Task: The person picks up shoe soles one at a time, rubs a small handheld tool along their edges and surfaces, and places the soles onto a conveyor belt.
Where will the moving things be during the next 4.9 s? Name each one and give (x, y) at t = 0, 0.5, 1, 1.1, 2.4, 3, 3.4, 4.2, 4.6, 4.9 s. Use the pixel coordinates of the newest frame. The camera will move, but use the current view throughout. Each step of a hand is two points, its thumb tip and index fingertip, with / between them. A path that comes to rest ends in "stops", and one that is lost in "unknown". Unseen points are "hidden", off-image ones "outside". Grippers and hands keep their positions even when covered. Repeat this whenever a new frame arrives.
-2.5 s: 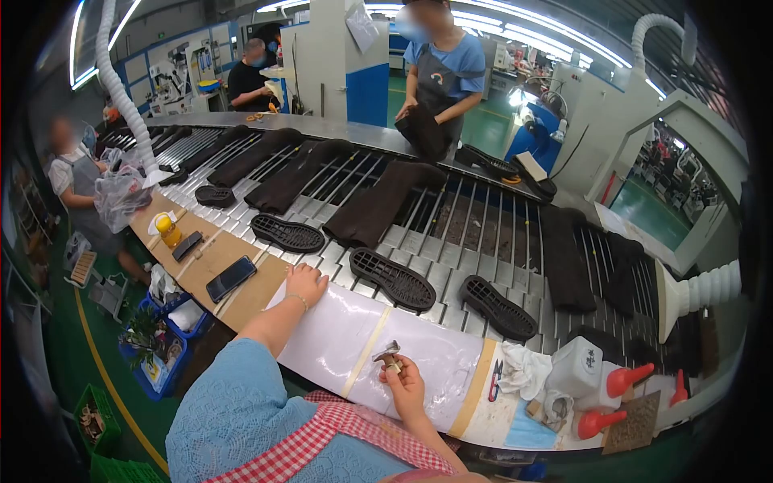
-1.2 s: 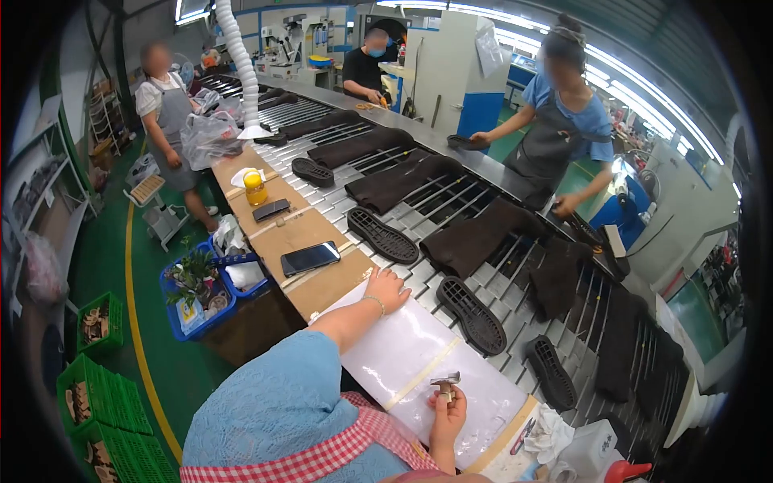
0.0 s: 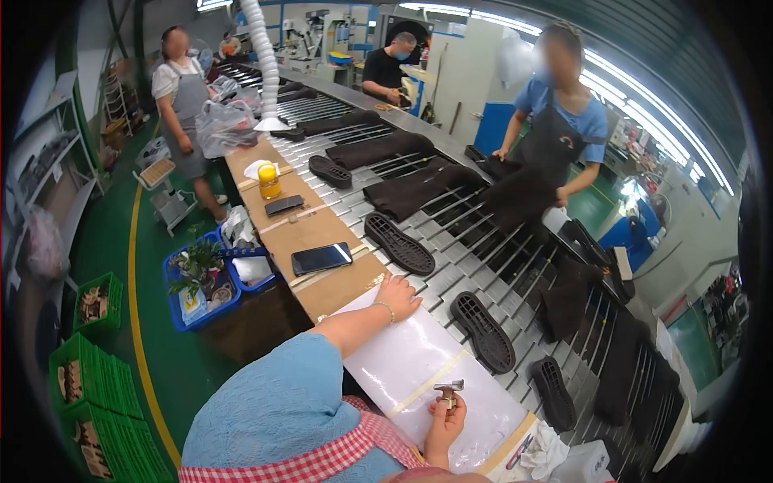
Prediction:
small metal tool with taped handle: (448, 392) (449, 390) (446, 388) (446, 388) (441, 384) (440, 380) (438, 378) (434, 374) stops
left hand: (419, 301)/(409, 296) (418, 299)/(407, 295) (417, 298)/(405, 293) (416, 298)/(406, 292) (412, 291)/(403, 286) (410, 290)/(400, 286) (409, 289)/(399, 284) (405, 286)/(397, 282) stops
right hand: (442, 402)/(451, 394) (442, 398)/(451, 391) (440, 397)/(449, 389) (440, 397)/(448, 389) (434, 393)/(444, 385) (433, 391)/(443, 382) (432, 388)/(441, 380) (429, 384)/(438, 376) stops

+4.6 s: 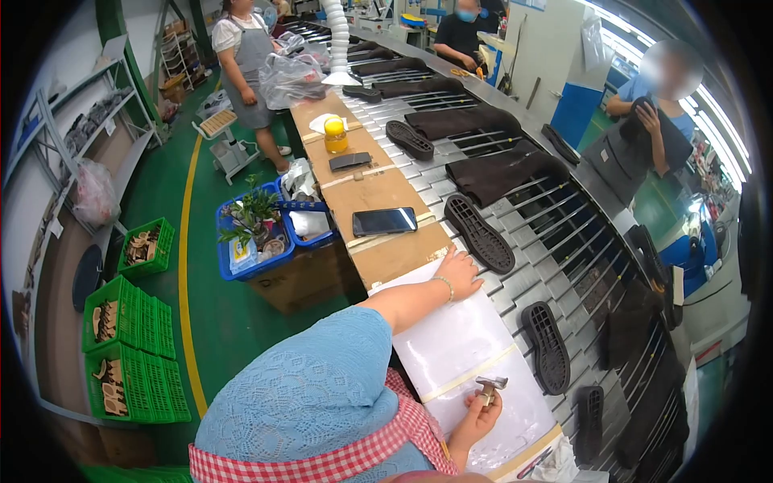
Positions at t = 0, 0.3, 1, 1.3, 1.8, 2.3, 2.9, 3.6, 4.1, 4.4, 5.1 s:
small metal tool with taped handle: (489, 388) (489, 386) (489, 382) (490, 381) (487, 377) (486, 376) (486, 373) stops
black rubber shoe sole: (409, 140) (409, 140) (409, 140) (409, 140) (409, 140) (409, 140) (409, 140) (409, 140) (409, 140) (409, 140) (414, 157)
left hand: (481, 282)/(471, 275) (480, 281)/(470, 274) (506, 252)/(484, 136) (469, 3)/outside (447, 58)/outside (468, 301)/(478, 252) unknown
right hand: (482, 398)/(492, 389) (480, 396)/(490, 388) (483, 392)/(491, 384) (480, 391)/(492, 383) (480, 388)/(489, 380) (479, 385)/(487, 378) (477, 383)/(487, 375) (475, 376)/(485, 371) (483, 374)/(490, 373) (484, 375)/(490, 376) (480, 370)/(488, 371)

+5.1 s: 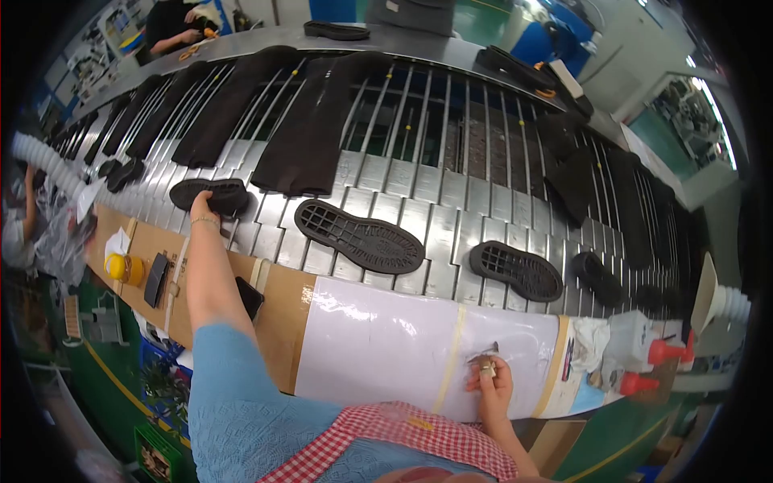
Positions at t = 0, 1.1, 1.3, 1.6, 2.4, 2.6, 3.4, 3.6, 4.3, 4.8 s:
small metal tool with taped handle: (486, 360) (630, 395) (625, 384) (618, 379) (603, 412) (551, 426) (533, 407) (543, 397) (553, 353) (517, 391)
black rubber shoe sole: (210, 196) (493, 369) (495, 377) (489, 377) (502, 411) (494, 420) (482, 425) (481, 424) (501, 398) (498, 379)
left hand: (211, 191)/(209, 190) (462, 359)/(498, 361) (465, 367)/(501, 370) (461, 368)/(495, 370) (489, 381)/(515, 402) (489, 389)/(510, 414) (484, 391)/(502, 424) (482, 390)/(500, 423) (495, 389)/(499, 388) (490, 377)/(492, 362)
right hand: (484, 372)/(488, 357) (623, 402)/(637, 393) (621, 389)/(632, 379) (616, 383)/(626, 374) (599, 422)/(618, 408) (557, 432)/(565, 432) (540, 421)/(538, 417) (550, 410)/(549, 404) (552, 361)/(565, 350) (516, 402)/(529, 387)

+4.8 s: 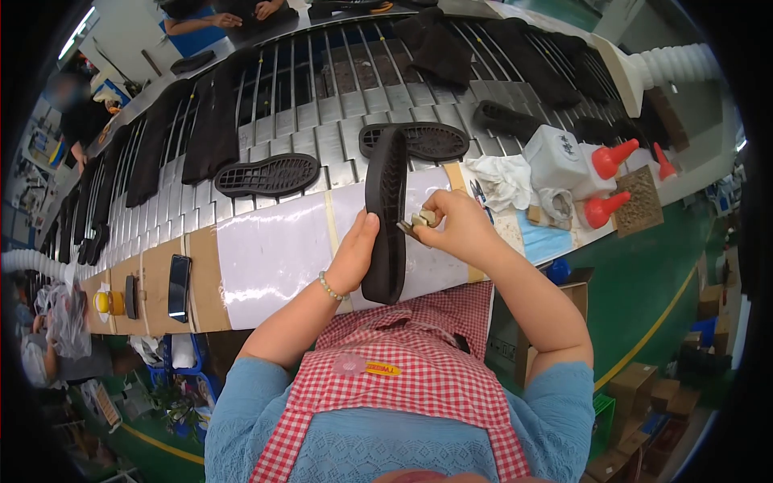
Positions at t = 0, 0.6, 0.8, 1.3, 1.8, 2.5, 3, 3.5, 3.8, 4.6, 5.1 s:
small metal tool with taped handle: (417, 222) (401, 269) (419, 225) (429, 187) (393, 178) (398, 226) (394, 240) (359, 253) (382, 232) (439, 243) (521, 235)
black rubber shoe sole: (385, 215) (359, 181) (333, 166) (341, 243) (366, 250) (370, 250) (368, 252) (367, 238) (236, 205) (175, 212) (170, 214)
left hand: (371, 213)/(386, 211) (364, 231)/(363, 194) (375, 218)/(368, 190) (272, 234)/(341, 238) (335, 255)/(374, 258) (346, 260)/(379, 262) (345, 261)/(375, 262) (328, 242)/(368, 245) (211, 219)/(237, 195) (160, 208)/(162, 206) (193, 219)/(195, 212)
right hand: (421, 233)/(431, 216) (406, 265)/(409, 265) (425, 224)/(424, 217) (435, 195)/(442, 172) (395, 185)/(396, 164) (392, 232)/(405, 217) (389, 251)/(400, 237) (360, 262)/(355, 235) (385, 242)/(388, 211) (440, 255)/(456, 234) (514, 250)/(533, 243)

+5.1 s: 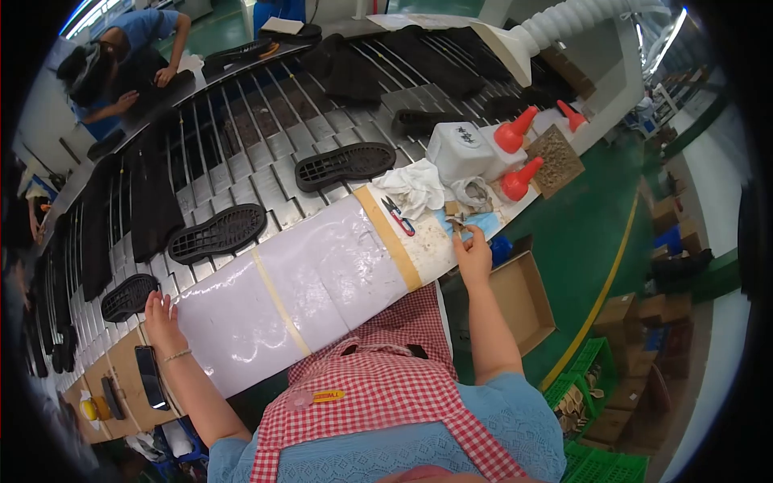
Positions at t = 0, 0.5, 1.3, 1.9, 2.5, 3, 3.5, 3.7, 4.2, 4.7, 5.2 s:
left hand: (153, 299)/(153, 291) (197, 284)/(187, 276) (206, 291)/(199, 286) (204, 291)/(195, 286) (202, 289)/(195, 284) (203, 291)/(194, 288) (206, 294)/(188, 282) (246, 318)/(220, 284) (149, 382)/(123, 385) (185, 374)/(152, 374) (115, 419)/(98, 436)
right hand: (456, 240)/(472, 228) (392, 340)/(341, 228) outside/(126, 482) outside/(92, 436) outside outside/(64, 416) (274, 332)/(266, 318) (283, 338)/(274, 330) (279, 341)/(273, 337) stops

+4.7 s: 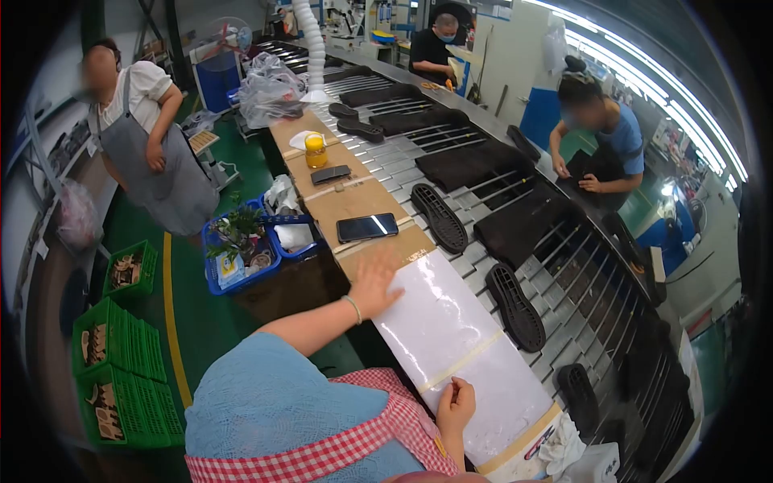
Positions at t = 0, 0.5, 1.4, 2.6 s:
left hand: (401, 291)/(397, 255) (347, 201)/(325, 171) (423, 293)/(421, 265) (468, 296)/(465, 285)
right hand: (450, 387)/(453, 380) (448, 385)/(451, 379) (442, 381)/(446, 375) (413, 391)/(430, 354)

